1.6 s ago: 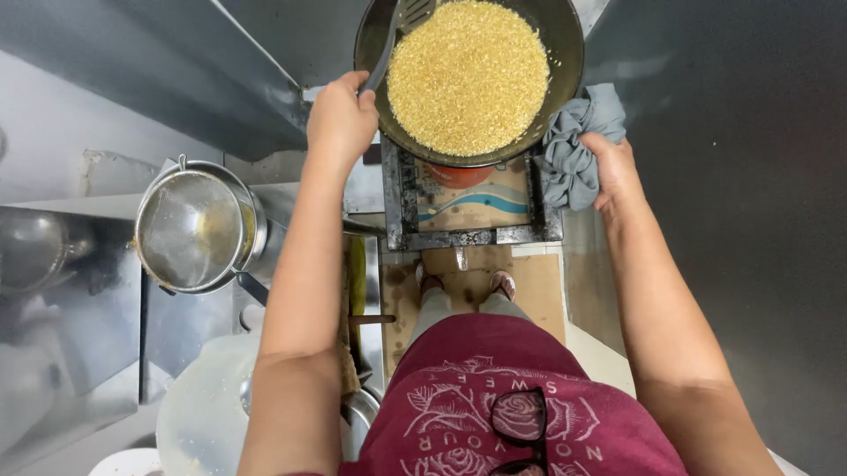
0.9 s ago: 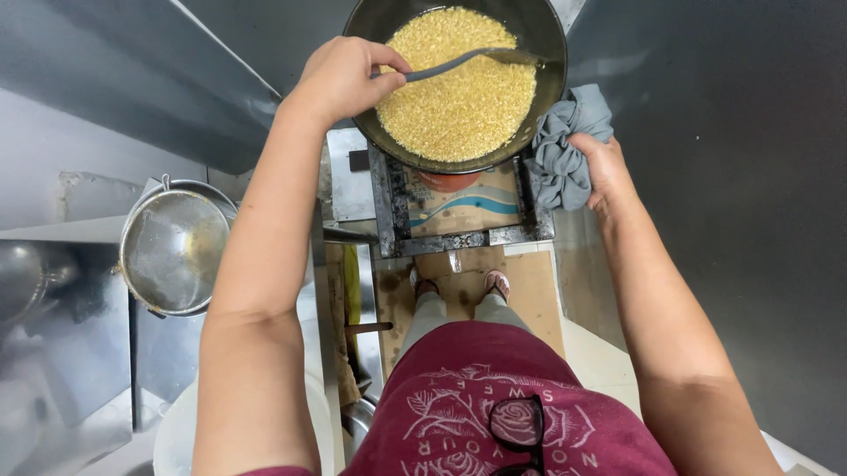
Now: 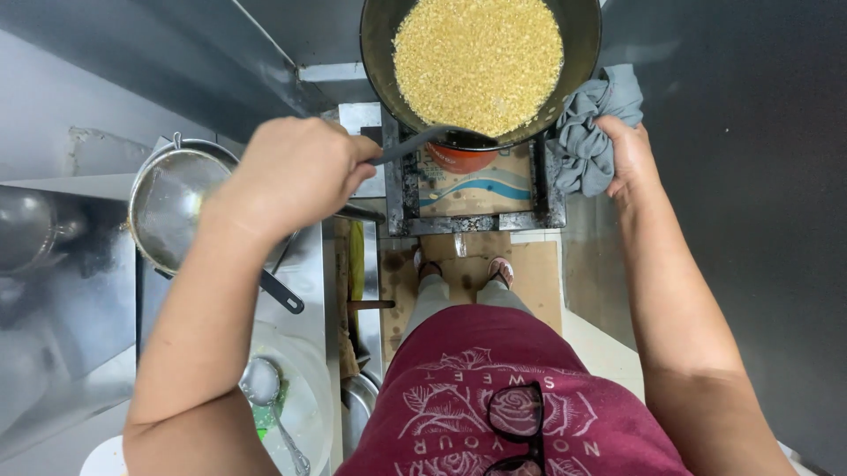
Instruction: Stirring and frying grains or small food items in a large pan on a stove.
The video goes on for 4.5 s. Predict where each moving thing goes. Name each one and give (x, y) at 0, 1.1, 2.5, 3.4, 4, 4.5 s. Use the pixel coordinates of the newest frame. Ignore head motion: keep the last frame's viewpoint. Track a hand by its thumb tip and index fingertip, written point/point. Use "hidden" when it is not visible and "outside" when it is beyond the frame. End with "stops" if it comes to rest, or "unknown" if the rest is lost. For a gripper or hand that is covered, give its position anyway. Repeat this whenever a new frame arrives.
grey slotted spatula: (417, 140) (412, 127) (394, 17) (442, 117) (450, 67) (430, 141)
left hand: (369, 167)/(365, 160) (357, 162)/(361, 166) (323, 59)/(337, 44) (384, 173)/(401, 154) (417, 131)/(422, 109) (371, 207)/(388, 187)
right hand: (599, 120)/(602, 112) (582, 120)/(603, 109) (600, 117)/(609, 116) (581, 118)/(603, 107) (585, 119)/(607, 110) (587, 123)/(610, 112)

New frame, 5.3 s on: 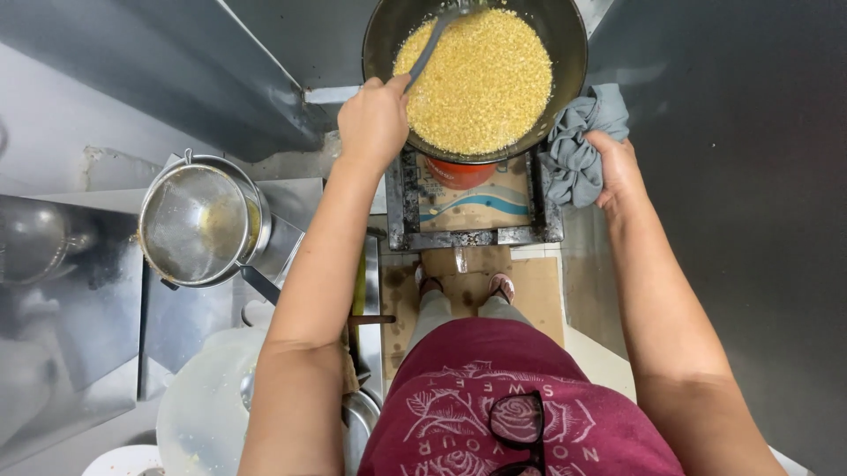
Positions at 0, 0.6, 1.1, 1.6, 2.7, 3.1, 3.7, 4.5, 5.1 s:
grey slotted spatula: (427, 50) (428, 94) (394, 116) (385, 130) (383, 131) (384, 133) (384, 135) (385, 138) (370, 154)
left hand: (401, 97)/(407, 76) (388, 158)/(394, 137) (378, 200)/(376, 176) (372, 213)/(370, 191) (370, 213)/(368, 190) (369, 215)/(367, 193) (370, 215)/(366, 193) (369, 216)/(366, 194) (283, 199)/(309, 195)
right hand: (587, 135)/(599, 132) (574, 132)/(594, 122) (572, 134)/(592, 126) (572, 136)/(592, 128) (571, 138)/(593, 132) (574, 146)/(595, 137) (574, 142)/(593, 133) (569, 145)/(589, 135) (585, 148)/(586, 136)

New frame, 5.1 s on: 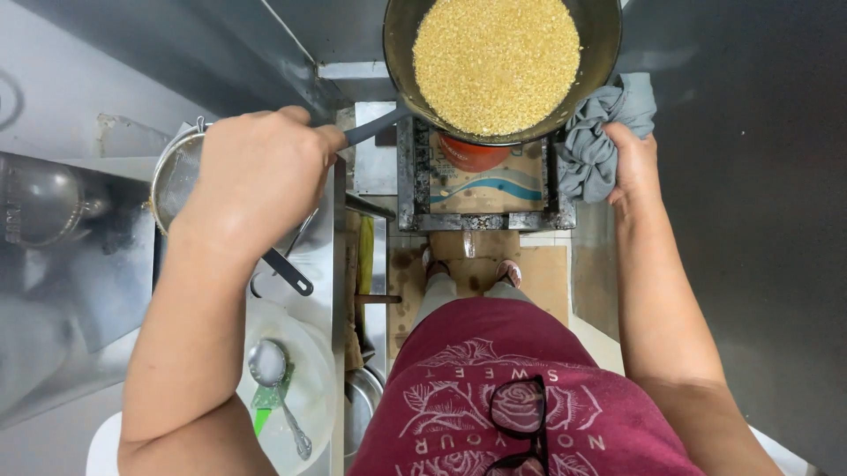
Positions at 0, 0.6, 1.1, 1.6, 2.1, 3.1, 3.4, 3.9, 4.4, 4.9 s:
grey slotted spatula: (381, 123) (395, 108) (435, 87) (467, 91) (390, 27) (504, 29) (473, 68) (406, 106) (453, 100) (457, 106)
left hand: (291, 166)/(318, 163) (333, 149)/(342, 141) (381, 147)/(390, 134) (426, 146)/(434, 132) (368, 67)/(367, 64) (446, 30)/(448, 29) (405, 61)/(419, 58) (364, 129)/(349, 142) (415, 163)/(426, 142) (425, 172)/(437, 154)
right hand: (606, 127)/(607, 115) (593, 114)/(618, 105) (595, 120)/(620, 112) (593, 120)/(613, 110) (593, 120)/(613, 110) (604, 126)/(608, 115) (607, 124)/(611, 111) (609, 123)/(609, 112) (597, 116)/(616, 109) (597, 118)/(617, 109)

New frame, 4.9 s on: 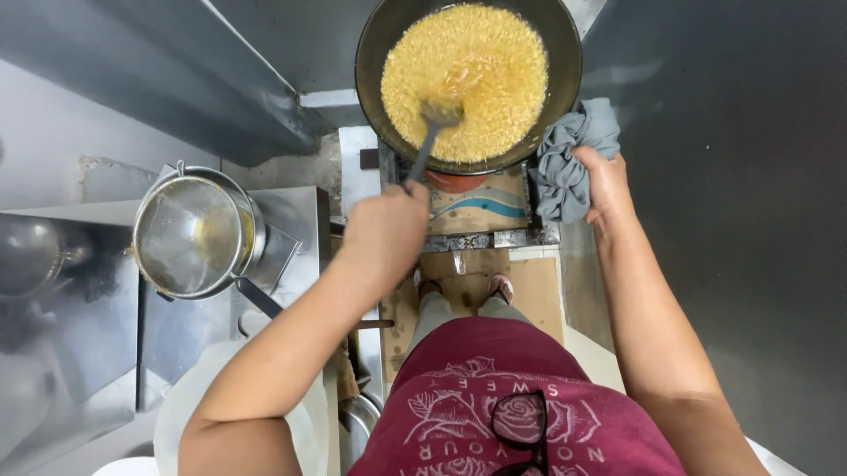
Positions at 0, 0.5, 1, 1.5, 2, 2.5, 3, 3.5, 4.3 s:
grey slotted spatula: (427, 145) (430, 156) (443, 158) (448, 157) (447, 157) (452, 157) (452, 156) (446, 155) (440, 97)
left hand: (401, 210)/(412, 191) (407, 224)/(417, 204) (423, 226)/(431, 204) (431, 223)/(438, 204) (432, 230)/(440, 208) (438, 228)/(444, 204) (441, 227)/(445, 205) (440, 223)/(443, 201) (428, 161)/(427, 143)

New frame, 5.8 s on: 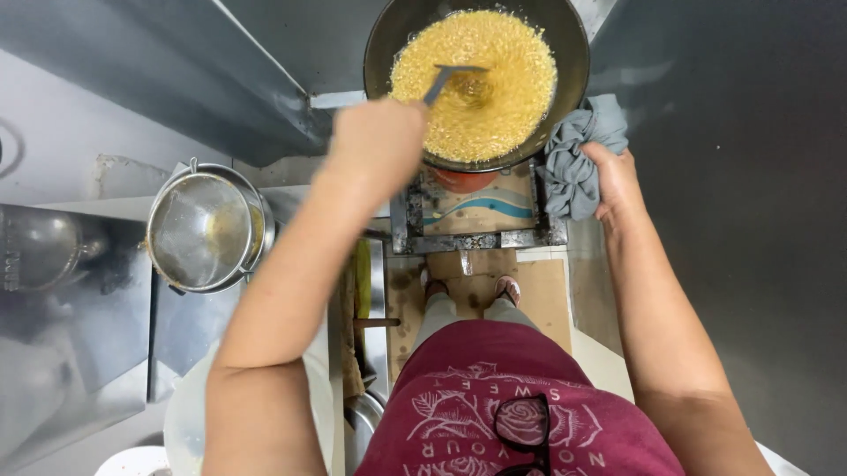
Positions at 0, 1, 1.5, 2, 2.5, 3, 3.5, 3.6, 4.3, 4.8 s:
grey slotted spatula: (437, 86) (381, 60) (372, 58) (362, 114) (448, 145) (483, 144) (388, 77) (365, 86) (462, 42) (439, 121)
left hand: (403, 126)/(408, 127) (295, 66)/(332, 53) (286, 46)/(304, 53) (283, 98)/(313, 104) (400, 167)/(411, 158) (438, 184)/(445, 173) (361, 121)/(365, 111) (341, 125)/(346, 116) (413, 58)/(417, 68) (383, 132)/(388, 128)
right hand: (569, 141)/(588, 134) (583, 149)/(579, 138) (584, 149)/(584, 143) (584, 151)/(583, 141) (569, 145)/(587, 136) (568, 144)/(585, 136) (568, 142)/(584, 133) (570, 144)/(586, 135) (580, 149)/(580, 139) (583, 151)/(583, 144)

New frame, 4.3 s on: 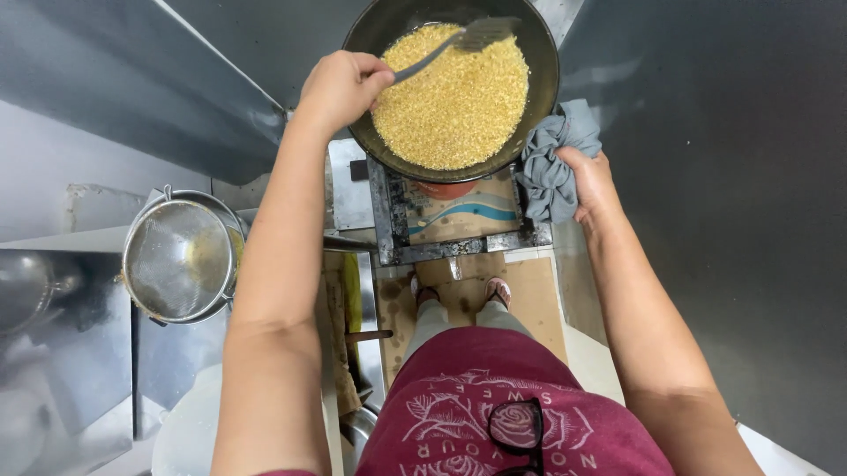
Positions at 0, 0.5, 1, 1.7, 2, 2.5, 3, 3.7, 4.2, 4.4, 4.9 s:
grey slotted spatula: (434, 54) (417, 134) (417, 185) (453, 167) (428, 124) (427, 121) (430, 127) (439, 169) (452, 171) (472, 123) (460, 114)
left hand: (386, 73)/(392, 81) (362, 148)/(366, 144) (387, 235)/(389, 223) (432, 225)/(436, 210) (416, 184)/(414, 173) (414, 184)/(414, 163) (417, 187)/(415, 171) (436, 241)/(433, 220) (450, 242)/(447, 219) (458, 186)/(458, 165) (447, 180)/(445, 165)

